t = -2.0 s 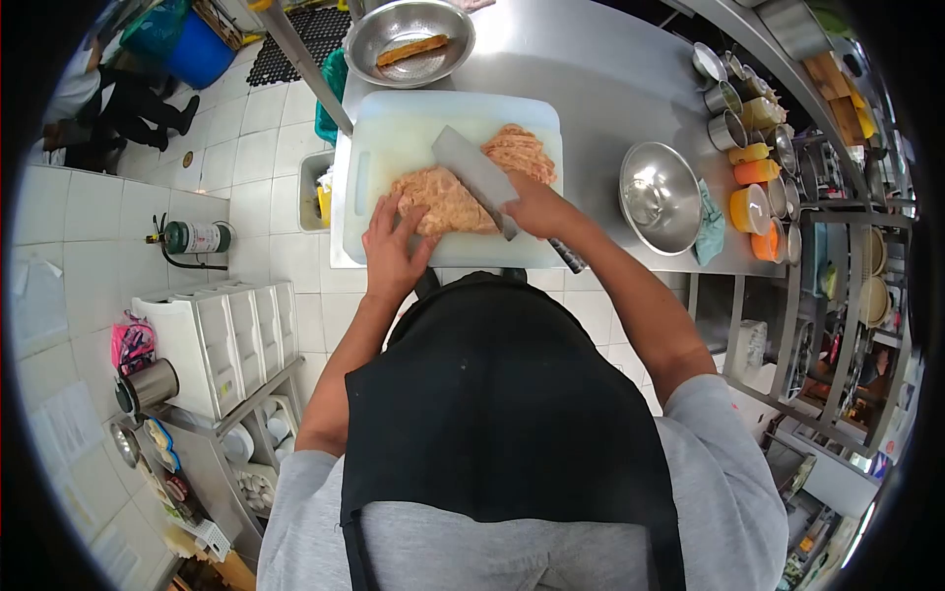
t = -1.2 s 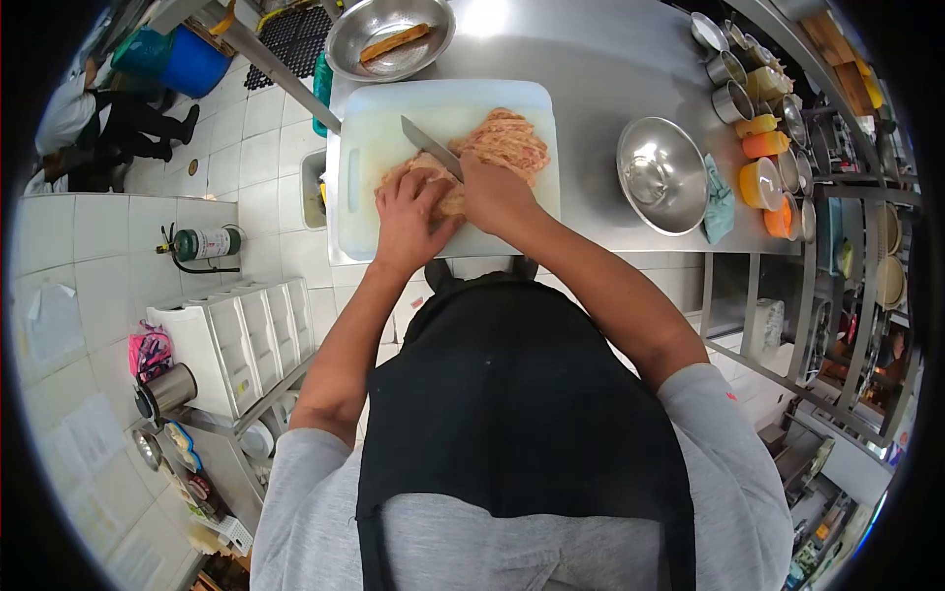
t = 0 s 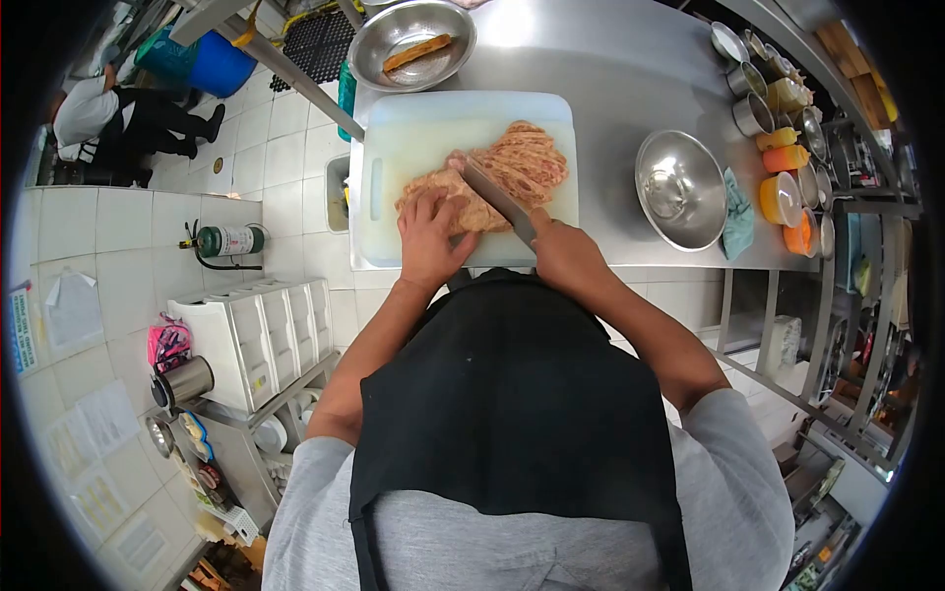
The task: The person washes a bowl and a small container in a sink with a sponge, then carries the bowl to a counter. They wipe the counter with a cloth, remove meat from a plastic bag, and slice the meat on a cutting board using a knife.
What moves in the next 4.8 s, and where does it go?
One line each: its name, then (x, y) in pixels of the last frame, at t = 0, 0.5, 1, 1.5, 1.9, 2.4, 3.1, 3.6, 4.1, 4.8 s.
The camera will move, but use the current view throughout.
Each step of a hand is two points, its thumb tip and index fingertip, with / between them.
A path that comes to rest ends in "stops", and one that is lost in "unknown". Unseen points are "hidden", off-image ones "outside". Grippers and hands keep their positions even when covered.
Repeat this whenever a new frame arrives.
large steel kitchen knife: (503, 204) (460, 188) (456, 157) (463, 192) (459, 186) (467, 184) (449, 171) (435, 161) (460, 180) (459, 160)
left hand: (471, 234)/(462, 203) (451, 232)/(435, 196) (461, 231)/(449, 202) (464, 230)/(452, 200) (460, 218)/(445, 192) (439, 184)/(433, 168) (437, 184)/(429, 168) (441, 185)/(434, 171) (457, 202)/(439, 174) (442, 226)/(412, 188)
right hand: (536, 242)/(542, 225) (503, 231)/(500, 212) (497, 222)/(498, 201) (505, 236)/(503, 218) (506, 227)/(504, 212) (507, 229)/(508, 214) (489, 211)/(486, 196) (476, 202)/(478, 191) (507, 226)/(505, 213) (509, 222)/(513, 203)

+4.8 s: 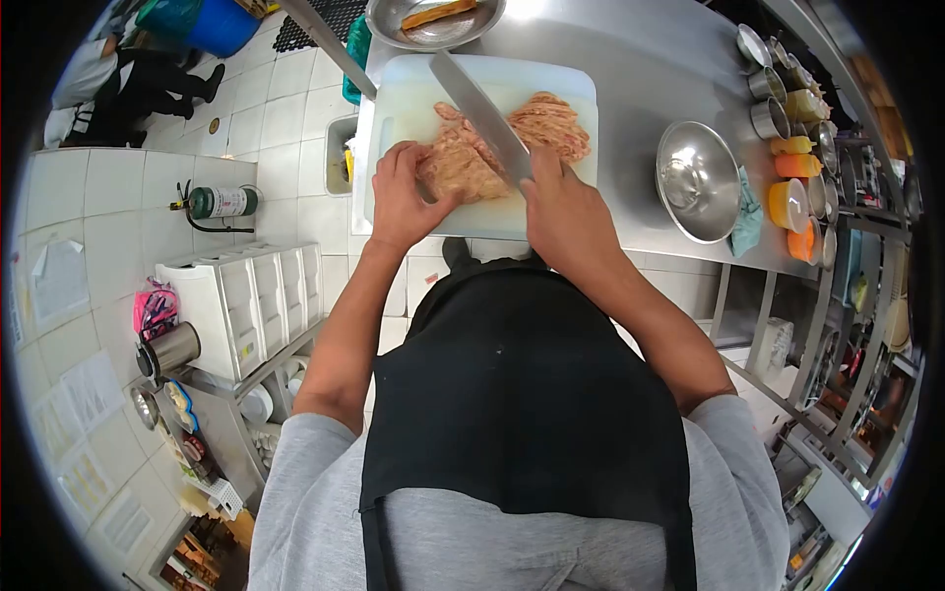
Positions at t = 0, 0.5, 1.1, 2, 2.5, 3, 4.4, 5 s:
large steel kitchen knife: (487, 123) (477, 158) (474, 154) (493, 149) (487, 167) (463, 127) (458, 155) (462, 158)
left hand: (456, 193)/(427, 149) (463, 185)/(442, 145) (463, 185)/(443, 147) (453, 199)/(433, 162) (454, 201)/(434, 165) (452, 202)/(430, 166) (445, 167)/(441, 152) (445, 166)/(436, 149)
right hand: (535, 193)/(541, 174) (526, 199)/(522, 184) (516, 193)/(510, 177) (531, 199)/(539, 177) (537, 211)/(532, 194) (509, 198)/(512, 176) (506, 195)/(504, 182) (500, 197)/(500, 185)

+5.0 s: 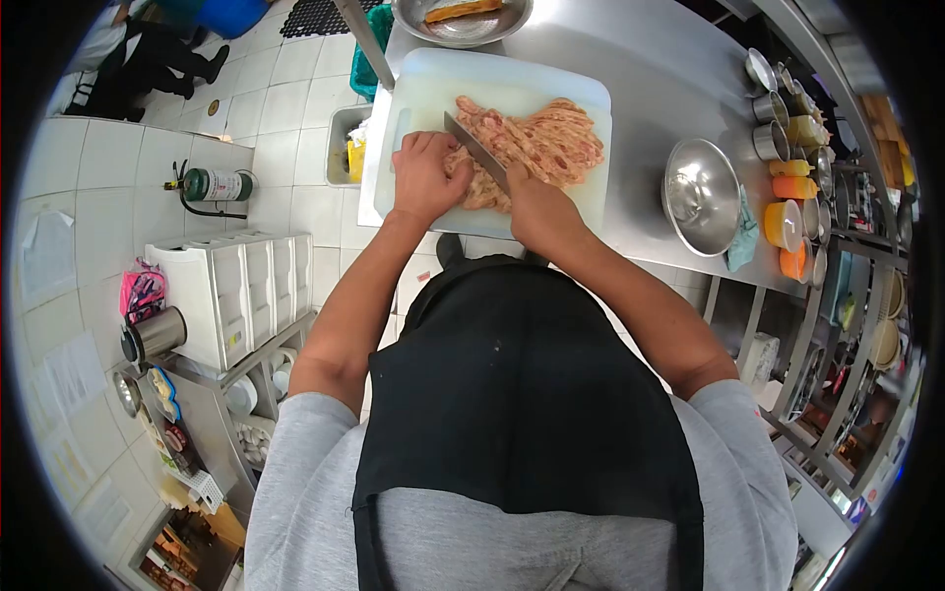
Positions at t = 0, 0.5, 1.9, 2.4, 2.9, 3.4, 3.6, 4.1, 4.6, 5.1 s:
large steel kitchen knife: (481, 155) (510, 184) (491, 120) (500, 113) (473, 119) (483, 142) (483, 123) (500, 153) (494, 133) (520, 192)
left hand: (463, 162)/(455, 144) (464, 166)/(457, 148) (453, 207)/(441, 182) (452, 210)/(441, 181) (452, 210)/(440, 184) stops
right hand: (517, 197)/(517, 186) (549, 227)/(548, 200) (529, 169)/(539, 149) (538, 174)/(545, 152) (523, 177)/(524, 154) (520, 170)/(525, 151) (526, 169)/(529, 149) (538, 184)/(546, 166) (535, 177)/(541, 159) (567, 219)/(570, 197)

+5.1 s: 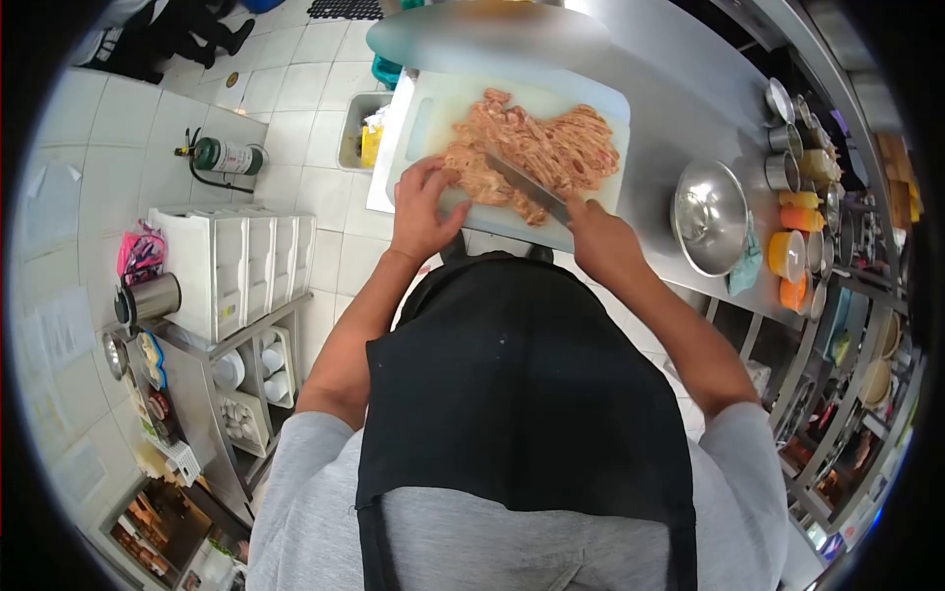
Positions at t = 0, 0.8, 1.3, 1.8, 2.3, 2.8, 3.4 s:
large steel kitchen knife: (533, 192) (497, 123) (490, 150) (504, 114) (527, 174) (519, 173) (494, 148)
left hand: (462, 207)/(455, 181) (342, 273)/(333, 268) (350, 355)/(350, 355) (360, 363)/(358, 362) (428, 427)/(427, 425) (406, 419)/(404, 415) (371, 400)/(375, 398)
right hand: (577, 223)/(583, 202) (540, 181)/(551, 164) (536, 187)/(544, 170) (555, 184)/(561, 158) (571, 195)/(565, 170) (570, 191)/(561, 169) (573, 204)/(565, 178)

